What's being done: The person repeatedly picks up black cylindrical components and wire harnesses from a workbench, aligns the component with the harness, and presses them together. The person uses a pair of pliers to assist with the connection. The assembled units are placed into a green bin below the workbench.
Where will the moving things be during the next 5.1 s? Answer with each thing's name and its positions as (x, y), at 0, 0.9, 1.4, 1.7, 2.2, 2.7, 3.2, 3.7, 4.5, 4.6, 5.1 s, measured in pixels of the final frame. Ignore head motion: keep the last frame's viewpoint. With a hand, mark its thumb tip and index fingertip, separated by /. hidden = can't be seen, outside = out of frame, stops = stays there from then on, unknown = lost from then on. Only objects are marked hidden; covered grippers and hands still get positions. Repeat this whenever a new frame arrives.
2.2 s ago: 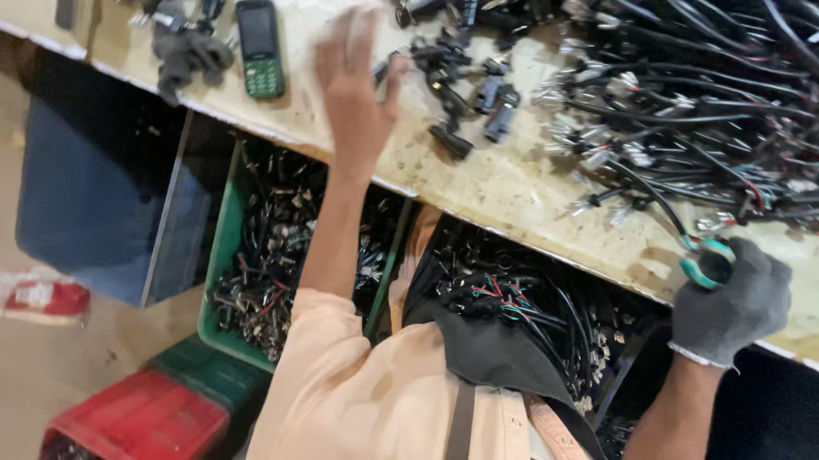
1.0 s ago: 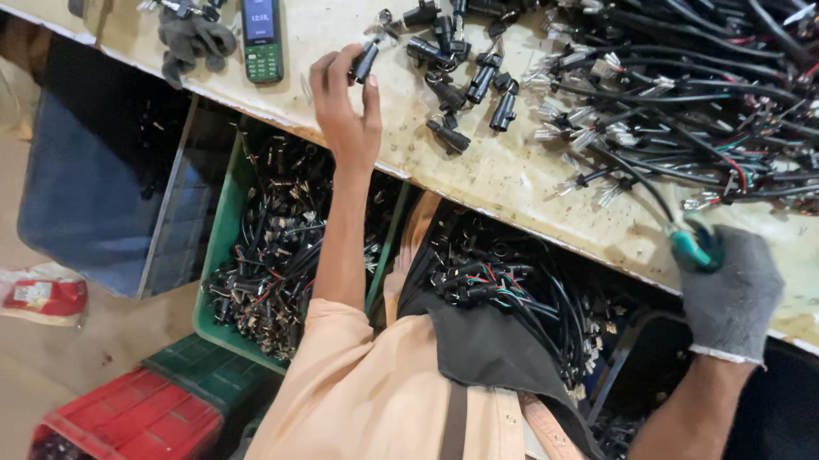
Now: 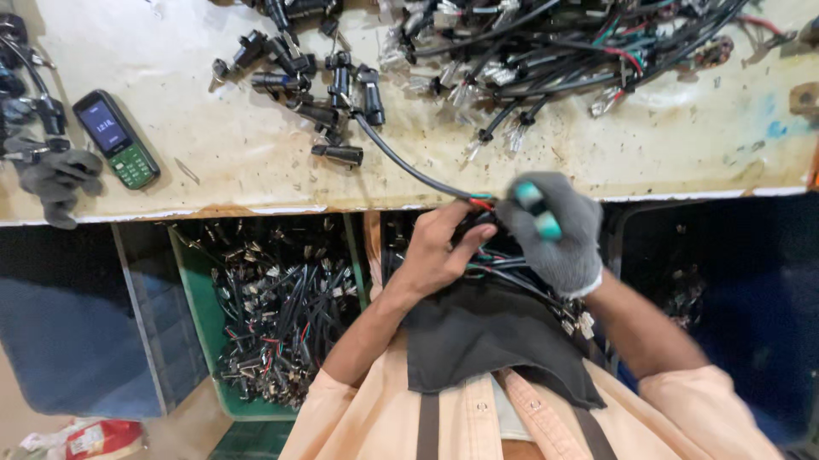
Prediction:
teal-handled pliers: (537, 211) (597, 14) (562, 169) (577, 143) (683, 179) (698, 181) (536, 243) (532, 305) (559, 84) (527, 55) (454, 207)
black cylindrical key switch: (471, 222) (435, 263) hidden hidden hidden hidden hidden hidden hidden hidden hidden
black cylindrical key switch: (339, 153) (339, 153) (339, 153) (352, 146) (465, 352) (436, 281) (473, 234) (477, 254) (574, 334) hidden hidden
black wire harness: (407, 166) (519, 272) hidden hidden hidden hidden hidden hidden hidden hidden hidden
black wire harness: hidden hidden (542, 95) (535, 88) (550, 118) (553, 114) (501, 140) (497, 153) (546, 244) (540, 242) (513, 311)
black wire harness: hidden hidden hidden hidden (487, 150) (487, 150) (487, 150) (487, 150) (487, 150) (487, 150) (474, 127)
left hand: (488, 232)/(487, 211) (421, 229)/(423, 194) (359, 154)/(347, 115) (369, 156)/(358, 124) (473, 377)/(483, 350) (434, 280)/(452, 261) (492, 239)/(491, 210) (486, 254)/(497, 238) (555, 355)/(580, 309) (541, 346)/(579, 316) (455, 331)/(469, 323)
right hand: (506, 209)/(517, 198) (638, 16)/(631, 6) (560, 163)/(582, 150) (577, 137)/(591, 122) (619, 190)/(627, 180) (618, 187)/(626, 176) (514, 233)/(515, 226) (509, 244)/(514, 249) (519, 101)/(517, 99) (504, 66)/(499, 67) (480, 206)/(479, 186)

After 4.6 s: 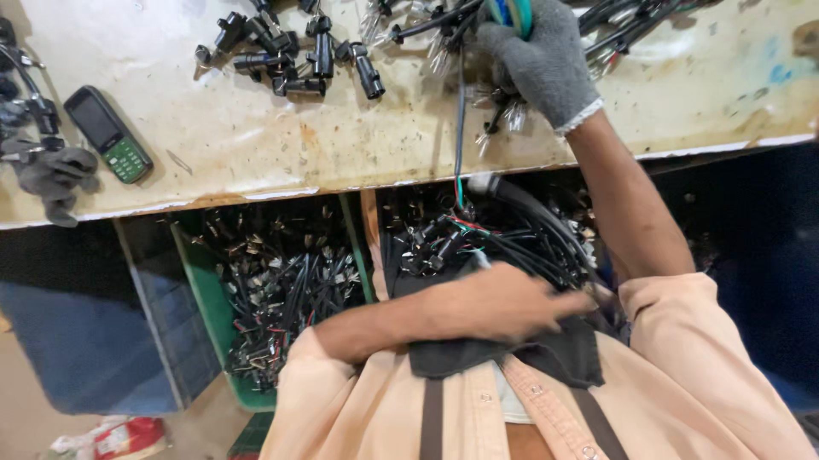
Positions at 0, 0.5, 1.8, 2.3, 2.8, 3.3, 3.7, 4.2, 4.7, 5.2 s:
teal-handled pliers: (509, 13) (448, 183) (599, 183) (687, 193) (535, 55) (608, 13) (587, 27) (647, 44) (686, 116) (588, 142)
black cylindrical key switch: (366, 72) (366, 72) (467, 188) (464, 212) (491, 268) (437, 265) hidden hidden hidden hidden
black cylindrical key switch: (322, 50) (322, 50) (322, 50) (322, 50) (322, 50) (322, 50) (322, 50) (323, 77) (295, 158) (431, 202)
black wire harness: (537, 211) (513, 283) (524, 235) stops
black wire harness: (461, 115) (459, 92) (490, 96) (453, 107) (515, 181) (518, 267) hidden hidden hidden hidden
left hand: (543, 316)/(581, 284) (456, 308)/(470, 299) (456, 190)/(471, 167) (474, 217)/(478, 193) (523, 276)/(532, 223) (441, 255)/(443, 224) (335, 68)/(313, 38) (333, 83)/(313, 64) (318, 157)/(277, 147) (452, 197)/(445, 186)
right hand: (486, 27)/(481, 28) (474, 180)/(472, 159) (547, 185)/(558, 174) (546, 207)/(555, 204) (492, 70)/(503, 68) (616, 31)/(629, 6) (576, 31)/(596, 18) (638, 20)/(633, 9) (664, 89)/(675, 63) (563, 135)/(593, 126)

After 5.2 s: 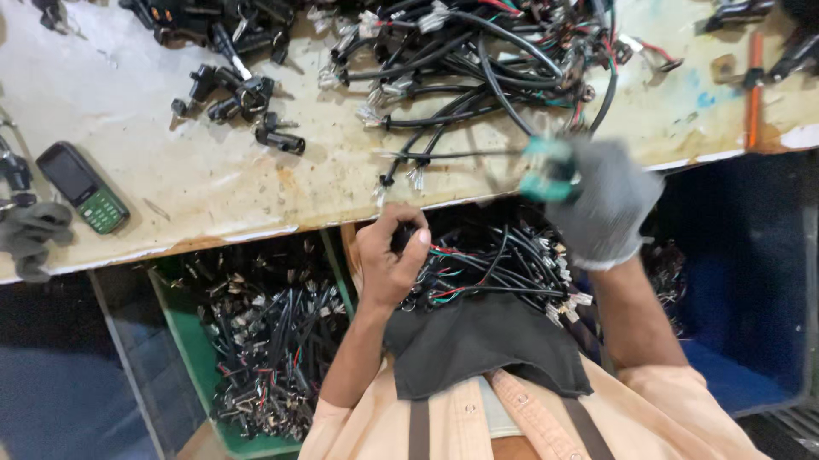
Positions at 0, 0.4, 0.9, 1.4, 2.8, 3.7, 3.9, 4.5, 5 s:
teal-handled pliers: (546, 170) (579, 150) (552, 176) (546, 178) (526, 205) (570, 134) (532, 71) (519, 180) (529, 174)
black cylindrical key switch: (406, 235) (477, 201) (467, 176) (465, 182) (439, 223) (458, 248) hidden hidden hidden
black cylindrical key switch: (282, 141) (282, 141) (282, 141) (282, 141) (282, 141) (282, 141) (282, 141) (279, 135) (459, 226)
black wire harness: (496, 89) (479, 95) (480, 100) (480, 101) (490, 116) (466, 149) (541, 218) hidden hidden
left hand: (426, 228)/(420, 217) (497, 200)/(484, 153) (487, 180)/(485, 156) (488, 186)/(486, 167) (458, 229)/(464, 210) (473, 268)/(472, 225) (492, 306)/(529, 262) (297, 143)/(292, 120) (464, 231)/(471, 205)
right hand: (523, 165)/(549, 156) (540, 154)/(544, 163) (516, 183)/(517, 188) (510, 184)/(515, 185) (495, 210)/(495, 201) (531, 172)/(535, 169) (508, 80)/(503, 83) (517, 178)/(530, 160) (527, 171)/(545, 157)

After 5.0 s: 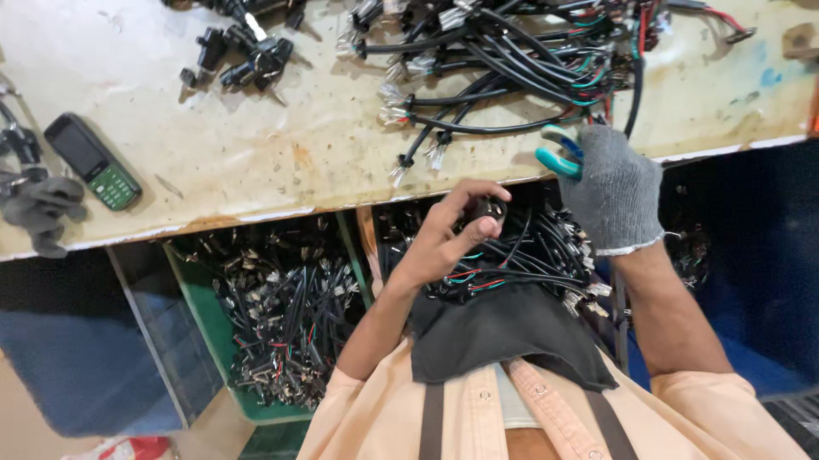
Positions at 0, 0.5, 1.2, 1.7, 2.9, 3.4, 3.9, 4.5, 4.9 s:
teal-handled pliers: (561, 153) (503, 279) (657, 142) (689, 61) (571, 137) (532, 201) (619, 151) (524, 146) (550, 142)
black cylindrical key switch: (485, 211) (482, 219) (499, 226) hidden hidden hidden hidden hidden hidden
black cylindrical key switch: (239, 73) (239, 73) (239, 73) (239, 73) (366, 168) (464, 228) (472, 249) hidden hidden
black wire harness: (493, 129) (506, 125) (508, 136) (542, 255) hidden hidden hidden hidden hidden
black wire harness: hidden hidden hidden hidden (501, 130) (400, 189) (419, 193) hidden hidden
black wire harness: hidden hidden hidden hidden hidden hidden hidden (475, 133) (490, 126)
left hand: (489, 216)/(497, 187) (495, 212)/(505, 202) (498, 228)/(506, 205) (463, 255)/(492, 228) (384, 177)/(357, 145) (479, 232)/(475, 204) (494, 258)/(493, 206) (295, 76)/(255, 44) (257, 29)/(220, 16)
right hand: (558, 149)/(579, 135) (501, 241)/(493, 225) (586, 146)/(588, 146) (617, 65)/(618, 56) (563, 140)/(582, 118) (491, 229)/(492, 210) (548, 188)/(554, 181) (546, 155)/(544, 123) (545, 148)/(557, 118)

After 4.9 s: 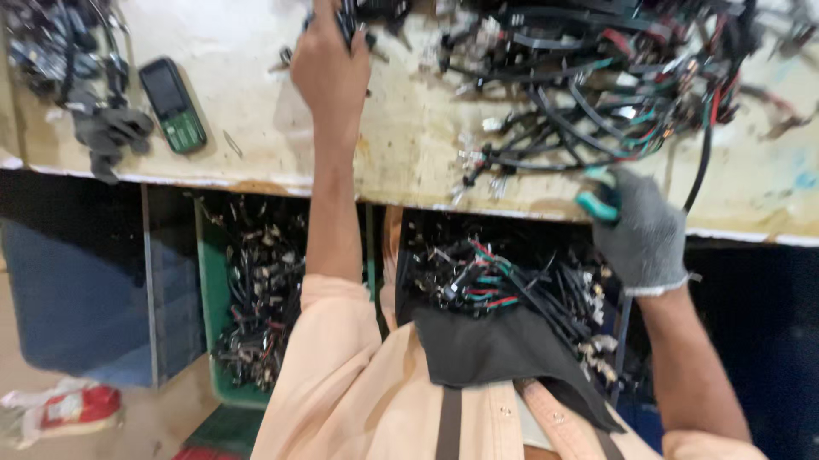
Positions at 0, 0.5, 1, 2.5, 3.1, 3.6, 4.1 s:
teal-handled pliers: (598, 194) (587, 269) (692, 245) (571, 200) (606, 204) (544, 242) (550, 215)
black cylindrical key switch: (346, 26) (509, 234) (499, 234) hidden hidden hidden hidden
black cylindrical key switch: hidden hidden hidden (338, 20) (392, 146) (447, 197) (485, 212)
black wire harness: (544, 166) (520, 155) (495, 150) hidden hidden hidden hidden
black wire harness: hidden hidden hidden hidden (586, 118) (544, 126) (548, 127)
left hand: (356, 30)/(329, 11) (506, 232)/(519, 216) (507, 240)/(513, 223) (351, 37)/(327, 7) (394, 156)/(382, 124) (458, 199)/(461, 196) (491, 225)/(499, 198)
right hand: (591, 199)/(610, 173) (538, 248)/(538, 230) (587, 225)/(599, 226) (605, 193)/(604, 173) (647, 168)/(645, 147) (571, 220)/(572, 199) (567, 201)/(571, 183)

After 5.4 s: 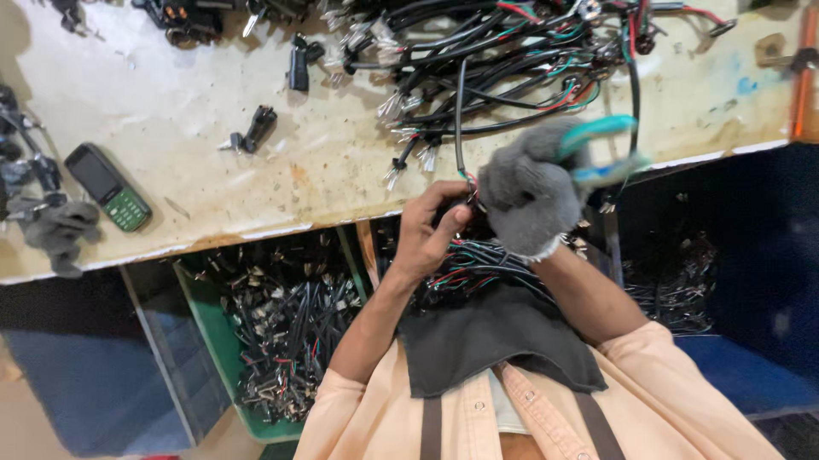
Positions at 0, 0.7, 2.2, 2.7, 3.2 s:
teal-handled pliers: (599, 148) (508, 61) (670, 217) (647, 115) (534, 169)
black cylindrical key switch: (461, 207) (429, 259) hidden hidden hidden
black cylindrical key switch: (298, 65) (298, 65) (448, 233) (490, 253) hidden
black wire harness: (459, 118) (512, 277) hidden hidden hidden
black wire harness: hidden hidden (402, 139) (481, 171) hidden
left hand: (470, 211)/(472, 193) (440, 282)/(459, 258) (462, 235)/(464, 213) (487, 275)/(500, 226) (304, 141)/(266, 107)
right hand: (536, 165)/(544, 163) (533, 56)/(531, 41) (549, 215)/(551, 228) (577, 130)/(581, 116) (544, 145)/(542, 129)

